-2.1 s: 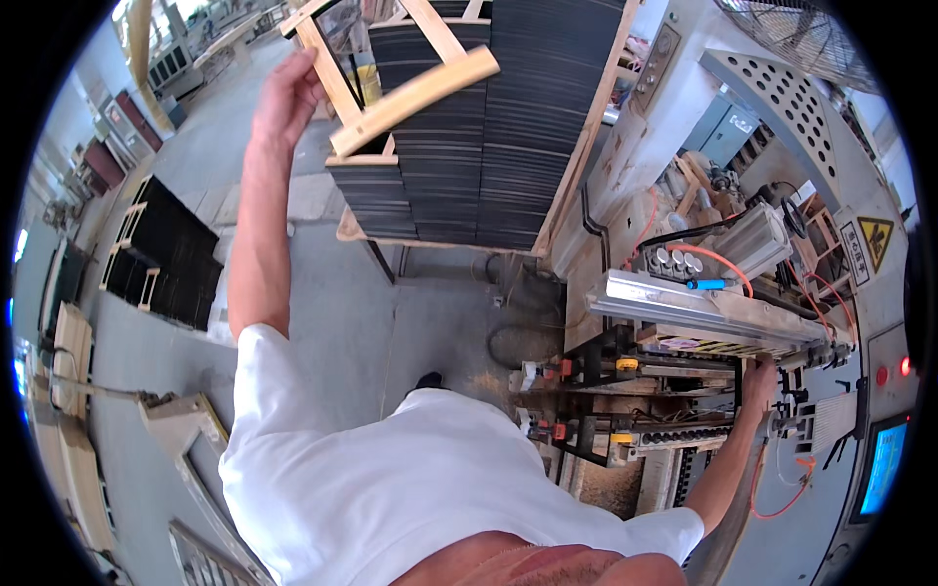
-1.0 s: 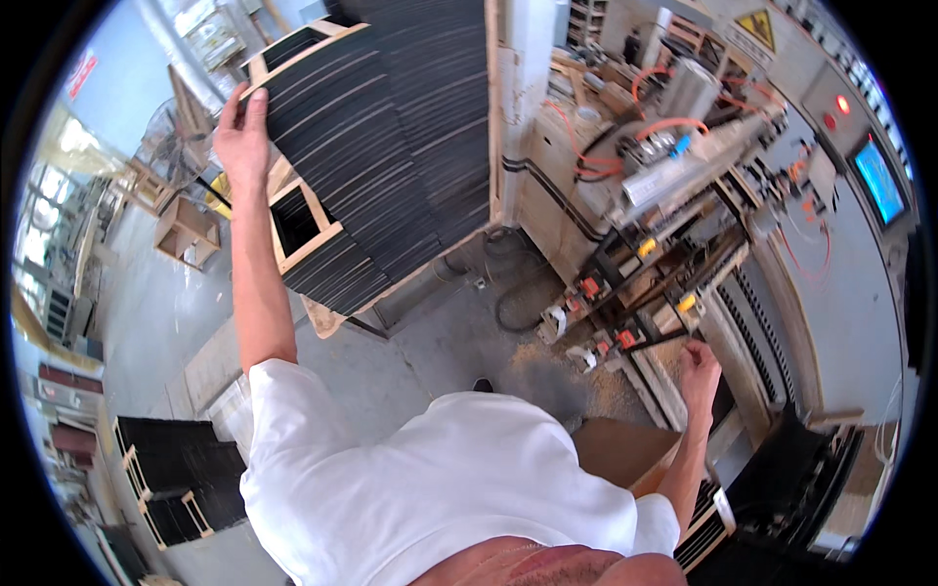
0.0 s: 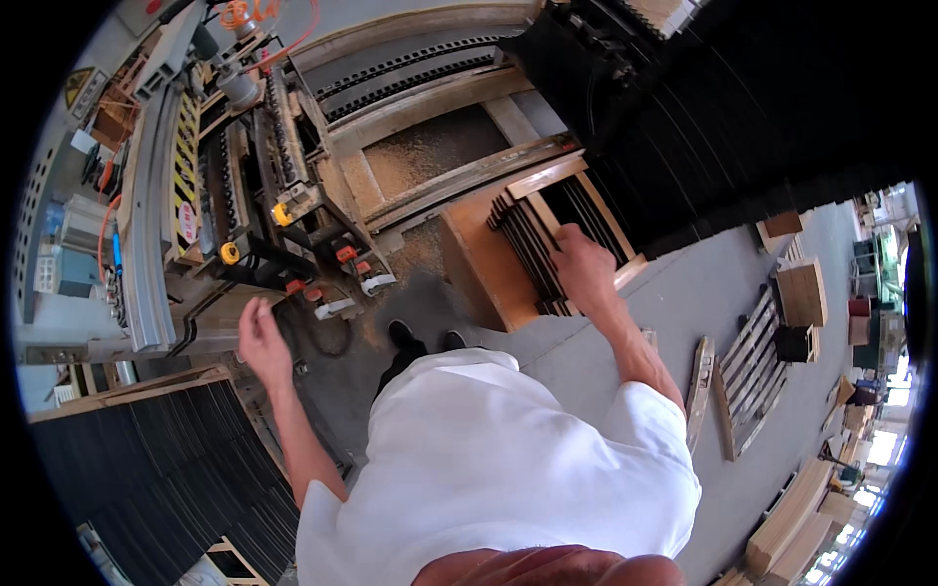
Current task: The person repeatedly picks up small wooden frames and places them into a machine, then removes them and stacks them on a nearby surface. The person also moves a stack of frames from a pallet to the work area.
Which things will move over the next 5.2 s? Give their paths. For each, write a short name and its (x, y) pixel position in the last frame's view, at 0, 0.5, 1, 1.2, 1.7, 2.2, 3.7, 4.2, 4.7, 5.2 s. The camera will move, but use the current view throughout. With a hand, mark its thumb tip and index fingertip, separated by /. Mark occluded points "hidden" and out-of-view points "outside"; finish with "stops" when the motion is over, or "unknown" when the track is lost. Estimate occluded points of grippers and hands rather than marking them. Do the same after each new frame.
small wooden frame with black edges: (223, 100) (223, 100) (230, 113) (240, 128) (238, 162) (242, 222) (277, 319) (259, 343) (152, 498) hidden
small wooden frame with black edges: (576, 227) (475, 146) (377, 117) (301, 107) (226, 153) (222, 148) (215, 119) (222, 111) (219, 106) (226, 107)
left hand: (262, 309)/(257, 299) (236, 156)/(243, 157) (227, 124)/(235, 126) (241, 144)/(247, 147) (253, 182)/(252, 174) (260, 263)/(255, 257) (308, 345)/(303, 343) (293, 359)/(287, 361) (193, 531)/(182, 529) unknown
right hand: (557, 255)/(565, 238) (516, 203)/(513, 174) (423, 170)/(414, 150) (354, 137)/(339, 124) (263, 165)/(250, 162) (247, 161)/(234, 156) (232, 125)/(231, 124) (234, 115)/(232, 112) (226, 113)/(223, 110) (197, 178)/(196, 174)

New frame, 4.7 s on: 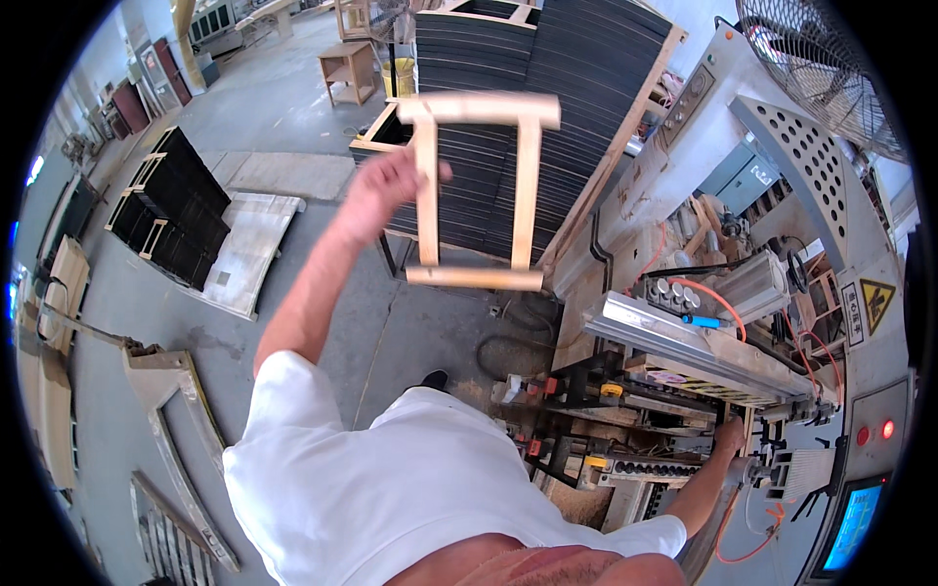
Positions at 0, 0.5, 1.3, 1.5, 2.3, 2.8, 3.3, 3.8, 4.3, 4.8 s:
small wooden frame with black edges: (478, 190) outside hidden hidden hidden hidden hidden hidden hidden hidden
small wooden frame with black edges: (737, 426) (730, 435) (730, 435) (730, 435) (730, 435) (730, 435) (712, 435) (681, 444) (639, 440) (582, 412)
small wooden frame with black edges: outside outside outside outside outside outside (610, 565) (688, 447) (705, 434) (726, 426)
left hand: (425, 175)/(439, 159) outside (474, 223)/(481, 235) (478, 372)/(481, 376) (556, 440)/(555, 442) (698, 428)/(686, 431) (701, 429)/(695, 428) (653, 440)/(659, 440) (598, 429)/(607, 422) (529, 400)/(541, 399)
right hand: (727, 425)/(732, 422) (690, 414)/(694, 412) (532, 568)/(540, 573) outside outside outside (573, 569)/(591, 571) (655, 464)/(670, 457) (682, 441)/(693, 436) (705, 435)/(708, 433)

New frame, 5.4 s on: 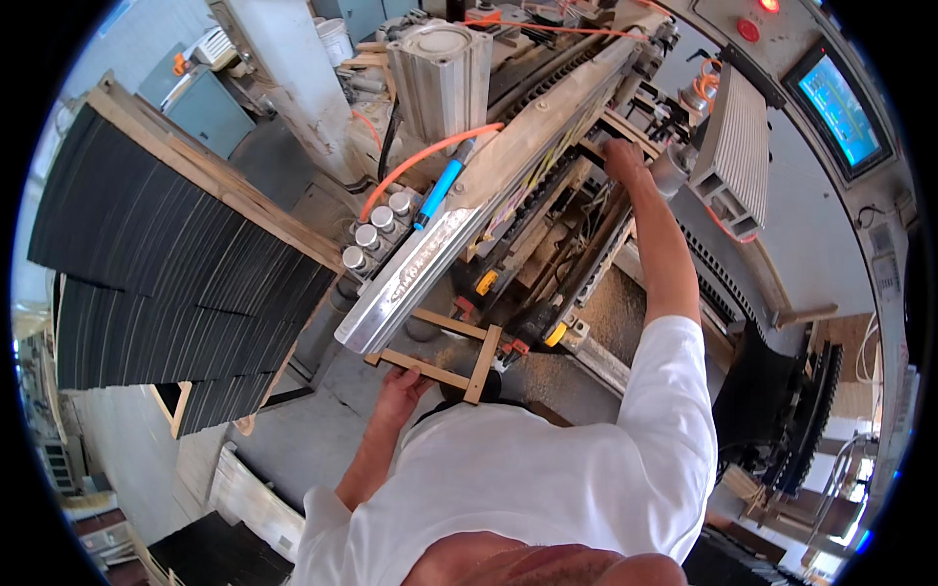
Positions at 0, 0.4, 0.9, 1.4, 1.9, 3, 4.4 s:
small wooden frame with black edges: (435, 349) (441, 357) (407, 361) (137, 431) (66, 263) hidden hidden
small wooden frame with black edges: (619, 141) (612, 141) (609, 141) (606, 143) (624, 162) (624, 162) (610, 156)
small wooden frame with black edges: hidden hidden hidden hidden hidden (618, 546) (678, 425)
left hand: (417, 368)/(421, 358) (438, 366)/(437, 360) (401, 371)/(393, 362) (131, 462)/(121, 439) (46, 300)/(54, 297) (475, 421)/(479, 409) (597, 157)/(596, 160)
right hand: (613, 160)/(610, 157) (603, 164)/(605, 152) (607, 153)/(607, 149) (601, 146)/(602, 135) (549, 262)/(549, 249) (605, 542)/(624, 539) (652, 463)/(668, 448)

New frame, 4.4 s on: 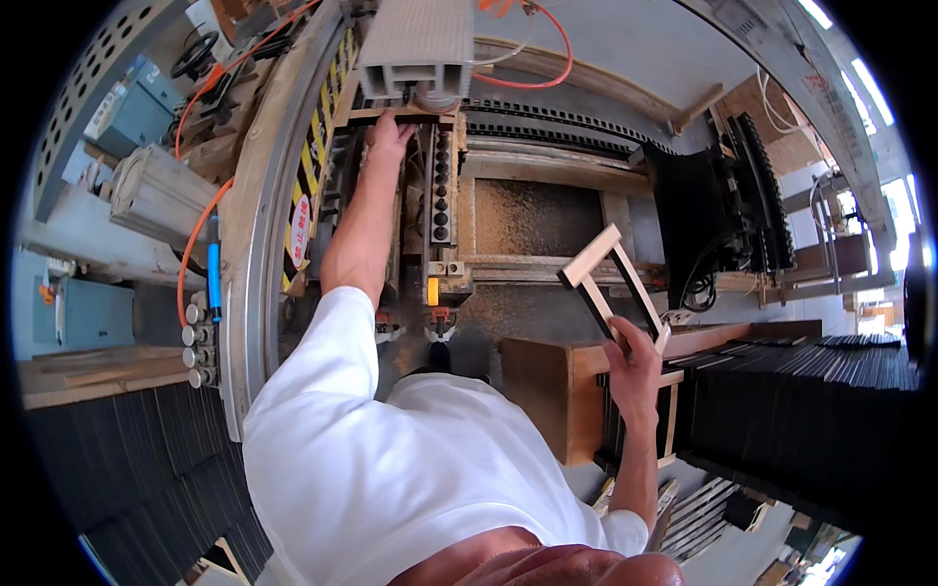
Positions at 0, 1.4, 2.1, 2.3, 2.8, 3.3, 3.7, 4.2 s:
small wooden frame with black edges: (399, 100) (381, 359) (356, 382) (368, 371) (355, 385) (291, 468) outside hidden
small wooden frame with black edges: (616, 293) (399, 131) (397, 81) (399, 80) (394, 83) (397, 82) (383, 83) (409, 92)
left hand: (390, 109)/(394, 111) (386, 392)/(383, 375) (361, 405)/(364, 393) (369, 392)/(373, 381) (363, 399)/(363, 390) (314, 473)/(301, 461) outside unknown
right hand: (610, 346)/(615, 323) (399, 155)/(382, 147) (397, 102)/(394, 101) (396, 104)/(392, 100) (395, 102)/(390, 96) (398, 104)/(392, 88) (358, 97)/(356, 77) (368, 248)/(361, 230)

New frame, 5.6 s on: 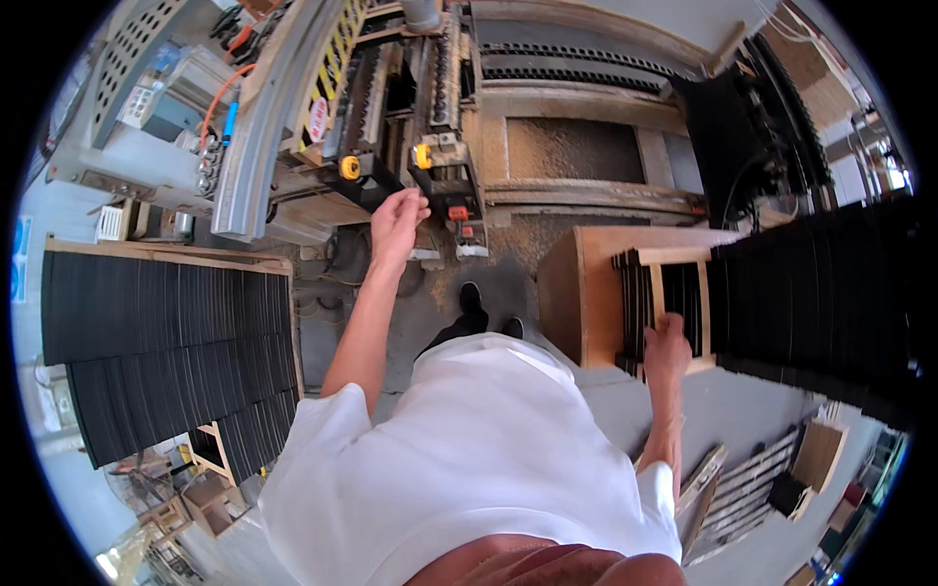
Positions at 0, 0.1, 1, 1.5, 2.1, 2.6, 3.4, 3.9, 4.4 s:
small wooden frame with black edges: (403, 21) (403, 21) (394, 35) (392, 77) (378, 161) (345, 236) (359, 260) (341, 274) (213, 389)
small wooden frame with black edges: (680, 309) (682, 305) (561, 105) (398, 66) (381, 55) (377, 20) (387, 26) (381, 19) hidden
left hand: (413, 194)/(418, 191) (403, 159)/(409, 156) (393, 50)/(398, 55) (405, 106)/(407, 99) (370, 200)/(377, 189) (351, 275)/(357, 266) (362, 275)/(368, 271) (354, 285)/(357, 290) (233, 394)/(222, 384)
right hand: (650, 331)/(664, 319) (661, 329)/(674, 316) (565, 152)/(560, 129) (421, 95)/(406, 82) (397, 76)/(380, 68) (398, 39)/(390, 37) (396, 35)/(392, 34) (397, 33)/(392, 29) (397, 28)/(397, 24)

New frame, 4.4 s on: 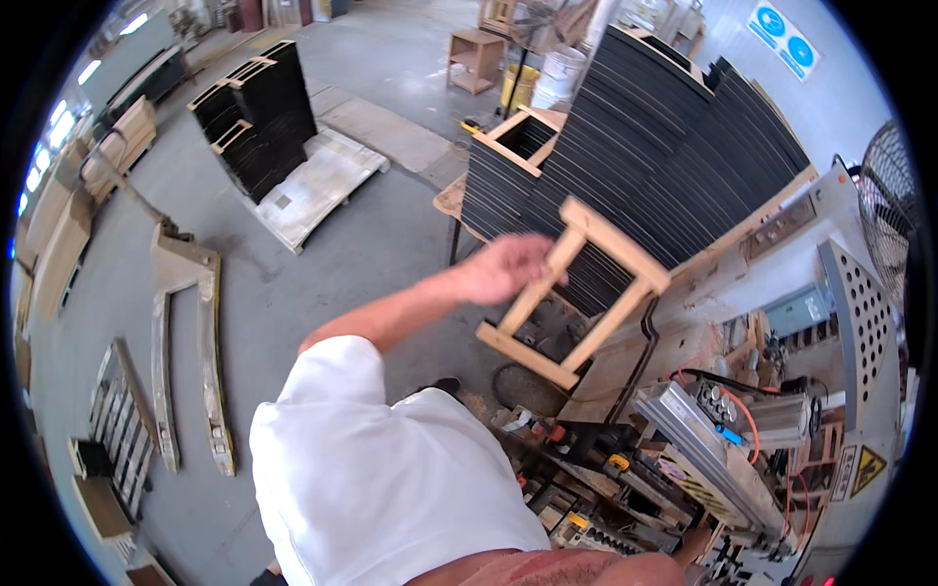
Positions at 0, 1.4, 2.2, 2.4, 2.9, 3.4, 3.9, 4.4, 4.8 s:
small wooden frame with black edges: hidden (697, 539) (697, 539) (697, 539) (701, 527) (664, 523) (651, 506) (604, 497) (595, 453)
small wooden frame with black edges: outside outside outside outside outside (657, 554) (674, 529) (693, 524) (701, 532)
left hand: (550, 271)/(565, 259) (572, 164)/(586, 183) (621, 497)/(615, 501) (664, 509)/(653, 512) (694, 520)/(685, 521) (633, 517)/(637, 521) (626, 501)/(626, 503) (563, 462)/(569, 465) (549, 423)/(553, 427)
right hand: (694, 530)/(698, 531) outside outside outside outside (626, 557)/(637, 561) (650, 529)/(661, 531) (672, 524)/(679, 523) (690, 529)/(690, 527)

